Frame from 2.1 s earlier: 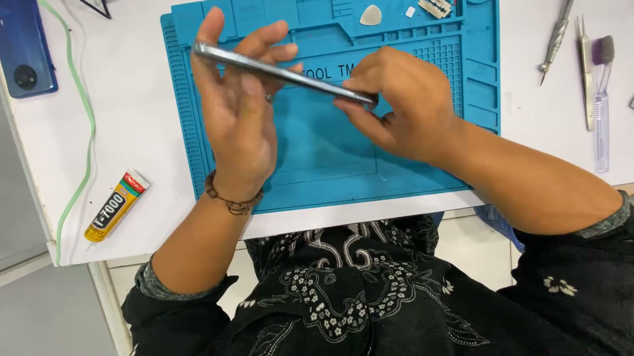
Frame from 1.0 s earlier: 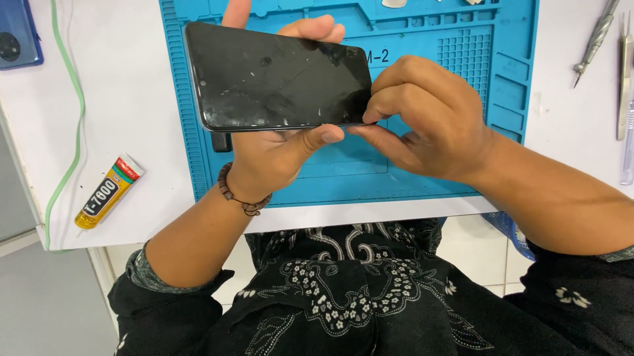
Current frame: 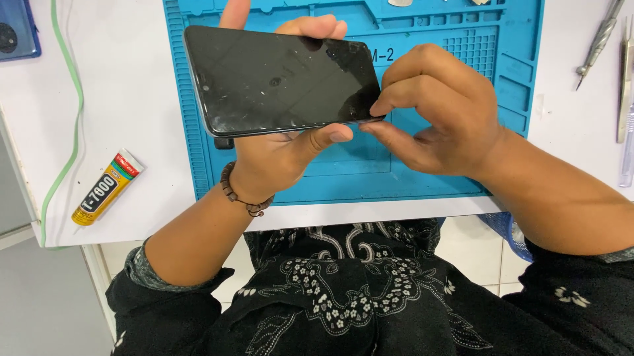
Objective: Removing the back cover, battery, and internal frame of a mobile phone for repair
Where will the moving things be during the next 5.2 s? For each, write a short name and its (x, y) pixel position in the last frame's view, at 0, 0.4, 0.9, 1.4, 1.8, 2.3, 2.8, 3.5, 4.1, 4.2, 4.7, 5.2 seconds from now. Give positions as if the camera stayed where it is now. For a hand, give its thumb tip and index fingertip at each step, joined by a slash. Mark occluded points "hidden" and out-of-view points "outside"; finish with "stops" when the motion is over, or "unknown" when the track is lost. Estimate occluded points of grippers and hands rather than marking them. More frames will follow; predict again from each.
black-screen Oppo smartphone: (285, 80) (285, 83) (282, 81) (278, 78) (279, 78) (277, 77) (277, 70) (276, 73) (290, 81) (291, 80) (294, 83) (297, 84)
left hand: (340, 128)/(239, 6) (343, 127)/(248, 11) (342, 126)/(240, 10) (339, 119)/(240, 14) (343, 122)/(250, 19) (343, 110)/(256, 40) (332, 86)/(258, 41) (300, 73)/(316, 46) (311, 83)/(325, 63) (311, 83)/(325, 65) (314, 86)/(326, 62) (318, 86)/(330, 63)
right hand: (365, 122)/(377, 108) (364, 120)/(377, 112) (363, 116)/(379, 112) (368, 114)/(377, 106) (364, 115)/(377, 113) (373, 103)/(382, 105) (372, 106)/(382, 113) (396, 74)/(428, 81) (355, 150)/(354, 125) (354, 141)/(352, 121) (349, 146)/(353, 127) (349, 146)/(356, 131)

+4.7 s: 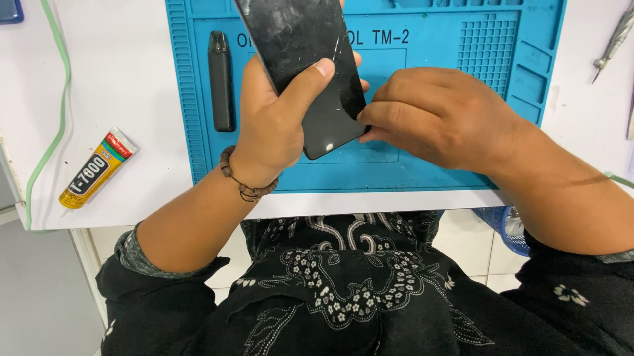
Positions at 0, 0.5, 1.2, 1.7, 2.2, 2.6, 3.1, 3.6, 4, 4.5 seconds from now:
black-screen Oppo smartphone: (303, 62) (306, 63) (307, 63) (317, 67) (320, 66) (321, 66) (321, 66) (322, 64) (322, 59) (311, 55)
left hand: (326, 66)/(339, 41) (331, 65)/(342, 42) (327, 65)/(341, 46) (337, 68)/(353, 61) (335, 66)/(344, 50) (336, 65)/(350, 59) (334, 65)/(329, 33) (331, 61)/(336, 33) (329, 54)/(347, 41) (309, 54)/(326, 33)
right hand: (359, 133)/(364, 113) (358, 133)/(366, 117) (361, 144)/(370, 123) (369, 125)/(363, 125) (378, 107)/(369, 120) (372, 120)/(362, 120) (386, 100)/(374, 118) (393, 112)/(388, 123) (393, 112)/(388, 125) (383, 125)/(381, 132)

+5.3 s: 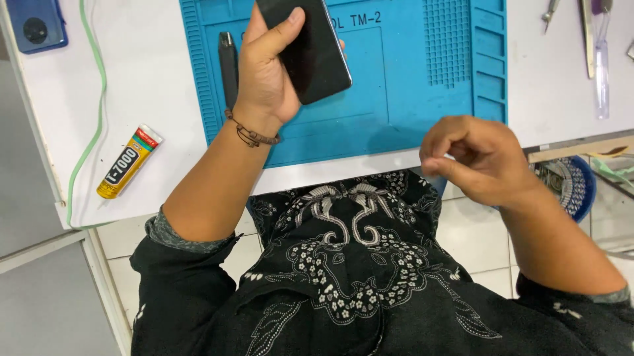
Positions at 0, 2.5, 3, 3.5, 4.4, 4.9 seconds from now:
black-screen Oppo smartphone: (300, 25) (360, 64) (357, 59) (357, 29) (348, 44) (357, 36)
left hand: (301, 18)/outside (351, 62)/(347, 18) (359, 67)/(337, 16) (348, 44)/(371, 22) (338, 41)/(344, 34) (194, 86)/(188, 87)

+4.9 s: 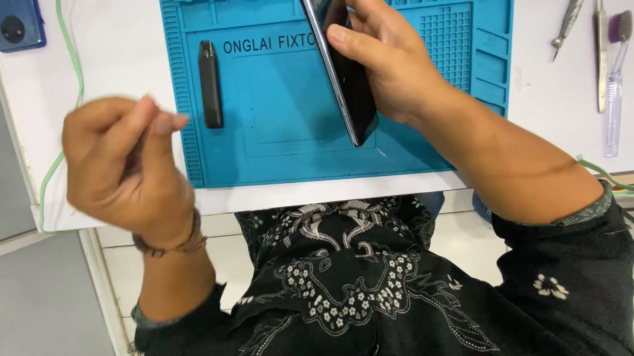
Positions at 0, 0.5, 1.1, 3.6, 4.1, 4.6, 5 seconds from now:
black-screen Oppo smartphone: (343, 56) (355, 57) (365, 52) (296, 28) (306, 35) (297, 47) (312, 45)
left hand: (161, 104)/(150, 107) (195, 251)/(194, 238) (193, 237)/(189, 233) (291, 4)/outside (310, 15)/outside (278, 16)/outside (290, 29)/outside
right hand: (334, 36)/(311, 1) (350, 22)/(378, 49) (357, 11)/(359, 40) (426, 28)/(414, 22) unknown

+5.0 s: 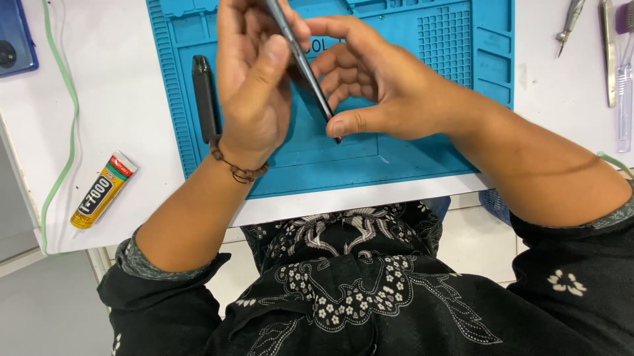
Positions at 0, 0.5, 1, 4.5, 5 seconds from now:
black-screen Oppo smartphone: (300, 56) (305, 46) (302, 50) (247, 31) (308, 46)
dark phone back cover: hidden (318, 57) (335, 36) (362, 52) (364, 115)
left hand: (276, 43)/outside (322, 50)/outside (300, 51)/outside outside (322, 60)/outside
right hand: (330, 134)/(304, 33) (334, 115)/(314, 25) (349, 96)/(335, 24) (380, 81)/(396, 67) unknown

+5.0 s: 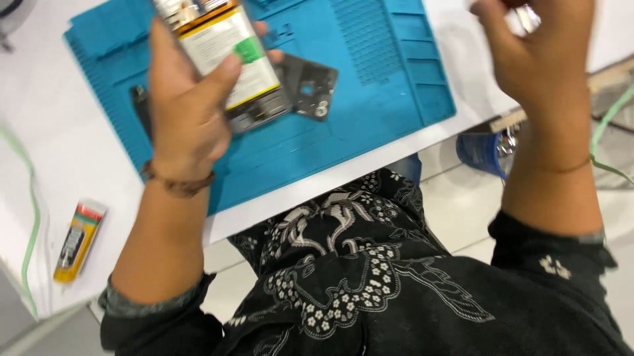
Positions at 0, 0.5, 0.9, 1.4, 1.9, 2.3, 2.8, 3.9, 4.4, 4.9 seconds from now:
black-screen Oppo smartphone: (223, 49) (278, 73) (279, 91) (278, 91) (274, 90) (261, 78) (237, 69) (273, 47) (247, 64) (197, 43)
left hand: (240, 59)/(205, 4) (300, 96)/(255, 57) (298, 113)/(253, 57) (274, 115)/(218, 59) (271, 115)/(209, 61) (268, 111)/(193, 59) (214, 48)/(196, 34) (186, 63)/(175, 35) (185, 64)/(176, 58) (184, 75)/(184, 61)

